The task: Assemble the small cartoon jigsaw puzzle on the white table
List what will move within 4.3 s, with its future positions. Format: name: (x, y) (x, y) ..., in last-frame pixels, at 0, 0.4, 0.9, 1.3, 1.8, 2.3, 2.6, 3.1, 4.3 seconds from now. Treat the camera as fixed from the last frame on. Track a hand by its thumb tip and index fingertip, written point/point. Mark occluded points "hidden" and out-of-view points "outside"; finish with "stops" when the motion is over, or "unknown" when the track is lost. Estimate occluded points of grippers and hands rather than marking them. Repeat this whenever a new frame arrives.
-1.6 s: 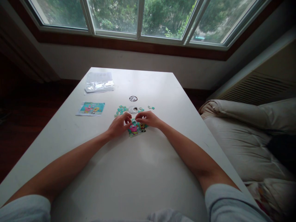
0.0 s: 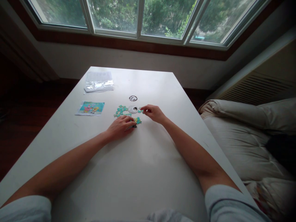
small teal jigsaw piece: (142, 110) (142, 119) (141, 121) (141, 121) (141, 123) hidden hidden hidden hidden
right hand: (144, 112)/(141, 111) (144, 120)/(142, 119) (143, 122)/(141, 121) (143, 122)/(141, 121) (144, 119)/(143, 119) (151, 107)/(151, 107) (149, 108)/(148, 108) (147, 111)/(145, 110) (149, 112)/(149, 111)

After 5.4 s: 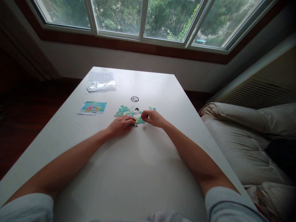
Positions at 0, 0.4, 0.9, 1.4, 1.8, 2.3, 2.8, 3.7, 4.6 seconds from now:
small teal jigsaw piece: (143, 119) (143, 123) (144, 125) (146, 125) (146, 122) (144, 123) (143, 124) (144, 124) hidden
left hand: (132, 126)/(136, 125) (131, 126)/(135, 124) (132, 127)/(137, 125) (134, 128)/(140, 125) (134, 128)/(141, 124) (135, 130)/(141, 125) (135, 130)/(141, 125) (138, 132)/(143, 126) (140, 134)/(144, 125)
right hand: (144, 119)/(142, 120) (143, 125)/(143, 124) (146, 128)/(146, 128) (148, 123)/(149, 125) (147, 122)/(147, 123) (146, 123)/(144, 123) (145, 124)/(144, 124) (147, 124)/(145, 124) (157, 116)/(154, 116)

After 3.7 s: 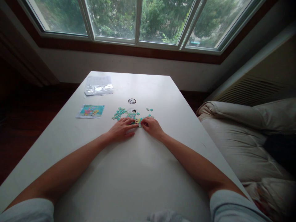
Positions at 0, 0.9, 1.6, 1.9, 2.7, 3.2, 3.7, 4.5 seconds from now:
small teal jigsaw piece: (148, 109) (148, 109) (148, 109) (148, 109) (148, 109) (151, 112) (153, 113) (142, 124)
right hand: (143, 124)/(141, 125) (152, 116)/(150, 117) (154, 117)/(153, 116) (153, 117)/(154, 117) (154, 115)/(149, 110) (154, 114)/(151, 111) (153, 116)/(153, 114) (142, 123)/(142, 123)

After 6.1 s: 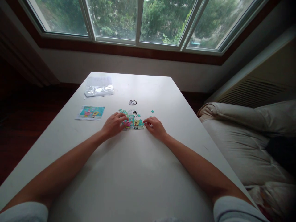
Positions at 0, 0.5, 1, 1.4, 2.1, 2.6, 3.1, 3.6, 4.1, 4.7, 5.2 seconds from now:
small teal jigsaw piece: hidden (114, 118) (115, 119) (115, 119) (124, 122) (143, 123) (146, 123) (145, 126) (144, 127) hidden hidden
left hand: (127, 123)/(129, 120) (113, 120)/(115, 119) (113, 121)/(114, 120) (113, 121)/(115, 120) (125, 123)/(123, 123) (143, 124)/(141, 124) (138, 127)/(140, 126) (140, 133)/(144, 130) (140, 133)/(145, 129) (140, 133)/(144, 129) (141, 135)/(146, 130)
right hand: (146, 124)/(144, 124) (147, 122)/(145, 122) (147, 123)/(145, 123) (147, 122)/(145, 123) (146, 123)/(144, 123) (145, 123)/(145, 124) (147, 122)/(148, 123) (146, 126)/(147, 127) (147, 126)/(148, 127) (149, 121)/(150, 123) (156, 119)/(155, 118)

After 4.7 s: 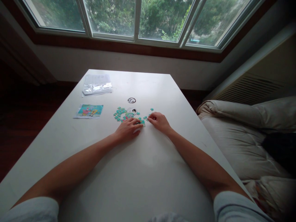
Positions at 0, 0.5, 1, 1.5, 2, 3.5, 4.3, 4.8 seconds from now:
small teal jigsaw piece: hidden hidden hidden (126, 112) (133, 118) (122, 107) (122, 125) (123, 126)
left hand: (139, 131)/(143, 127) (140, 133)/(145, 128) (143, 137)/(148, 133) (124, 111)/(127, 112) (130, 118)/(133, 119) (122, 107)/(121, 107) (121, 124)/(122, 123) (122, 127)/(124, 126)
right hand: (148, 119)/(149, 121) (155, 116)/(154, 116) (154, 118)/(155, 117) (153, 114)/(154, 114) (149, 116)/(150, 117) (144, 121)/(144, 121) (140, 126)/(137, 124) (139, 128)/(137, 126)

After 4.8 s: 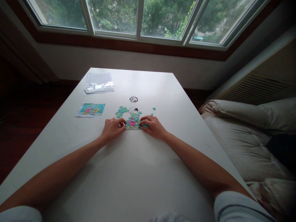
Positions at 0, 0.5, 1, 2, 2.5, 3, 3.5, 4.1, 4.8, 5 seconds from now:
left hand: (124, 127)/(126, 125) (124, 128)/(126, 127) (125, 128)/(125, 130) (122, 123)/(123, 124) (123, 114)/(123, 107) (124, 109)/(128, 102) (117, 106)/(122, 105) (119, 115)/(121, 114) (121, 117)/(124, 114) (122, 118)/(123, 115)
right hand: (142, 128)/(140, 126) (142, 128)/(140, 126) (142, 129)/(140, 127) (148, 119)/(146, 120) (153, 114)/(148, 109) (144, 115)/(138, 112) (144, 113)/(140, 112) (150, 113)/(147, 112) stops

